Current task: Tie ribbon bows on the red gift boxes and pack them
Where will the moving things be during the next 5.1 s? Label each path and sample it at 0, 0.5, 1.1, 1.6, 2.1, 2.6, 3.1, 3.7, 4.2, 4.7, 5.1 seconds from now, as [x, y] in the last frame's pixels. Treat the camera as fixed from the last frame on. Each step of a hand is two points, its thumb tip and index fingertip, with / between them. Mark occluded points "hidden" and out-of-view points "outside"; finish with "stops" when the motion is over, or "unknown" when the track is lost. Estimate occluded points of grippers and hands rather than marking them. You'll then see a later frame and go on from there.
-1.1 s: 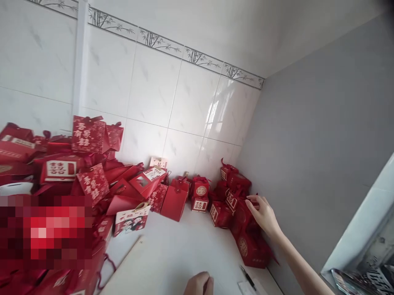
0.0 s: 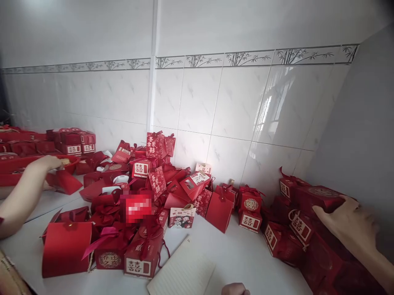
red gift box with magenta ribbon and cord handles: [321, 211] [237, 277] outside outside outside [238, 292] outside outside outside outside outside
cream lined notepad: [183, 270] [183, 270] [180, 278] [200, 247] [277, 237] [234, 235] [234, 235] [201, 241] [263, 254] [264, 273] [264, 273]
right hand: [318, 198]/[345, 197] [236, 287]/[220, 246] outside [225, 245]/[223, 259] [304, 233]/[297, 239] outside/[272, 292] [246, 240]/[246, 241] [214, 232]/[216, 231] [288, 270]/[304, 273] outside outside

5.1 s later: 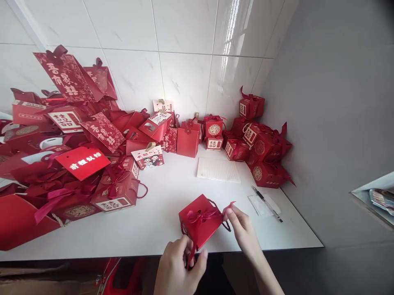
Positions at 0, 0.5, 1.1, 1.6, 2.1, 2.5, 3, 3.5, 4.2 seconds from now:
red gift box with magenta ribbon and cord handles: [201, 223] [199, 227] [184, 238] [186, 239] [185, 221] [188, 223] [190, 227] [193, 227] [199, 227]
left hand: [201, 249]/[192, 262] [171, 218]/[165, 240] [178, 155]/[179, 169] [90, 175]/[108, 209] [179, 206]/[186, 211] [181, 214]/[185, 220] [185, 214]/[186, 219] [185, 217]/[189, 216] [191, 205]/[194, 208]
right hand: [225, 207]/[227, 223] [237, 205]/[233, 219] [221, 172]/[210, 190] [270, 274]/[283, 291] [197, 212]/[191, 219] [197, 213]/[193, 217] [199, 215]/[196, 220] [196, 210]/[193, 218] [201, 216]/[200, 217]

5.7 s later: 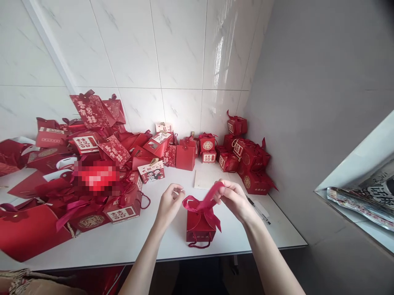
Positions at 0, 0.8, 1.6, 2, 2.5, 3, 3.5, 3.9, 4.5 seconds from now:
left hand: [185, 192]/[184, 191] [161, 185]/[163, 188] [163, 195]/[159, 204] [176, 170]/[175, 174] [187, 163]/[181, 177] [196, 168]/[193, 181] [206, 173]/[199, 186] [205, 167]/[204, 184] [196, 162]/[204, 170]
right hand: [216, 187]/[219, 197] [244, 179]/[241, 192] [237, 180]/[233, 180] [235, 196]/[232, 193] [212, 171]/[213, 176] [210, 165]/[209, 168] [205, 170]/[207, 169] [203, 170]/[212, 152] [207, 191]/[202, 196]

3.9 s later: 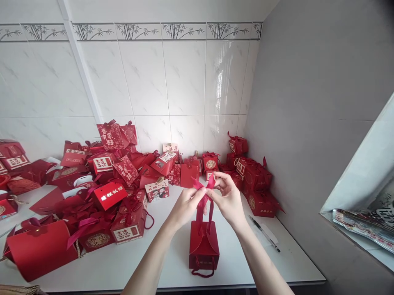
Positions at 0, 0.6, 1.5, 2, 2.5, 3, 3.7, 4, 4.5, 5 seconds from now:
left hand: [206, 187]/[206, 202] [199, 182]/[207, 189] [204, 187]/[207, 201] [200, 186]/[206, 199] [201, 188]/[205, 203] [203, 190]/[205, 207] [200, 186]/[205, 204] [193, 190]/[200, 196] [168, 205]/[170, 203] [161, 218]/[162, 219]
right hand: [205, 189]/[213, 173] [208, 209]/[204, 215] [207, 199]/[205, 201] [209, 198]/[212, 206] [210, 203]/[210, 203] [208, 210]/[212, 204] [213, 210]/[213, 209] [223, 198]/[227, 206] [246, 215]/[253, 228] [260, 238]/[269, 249]

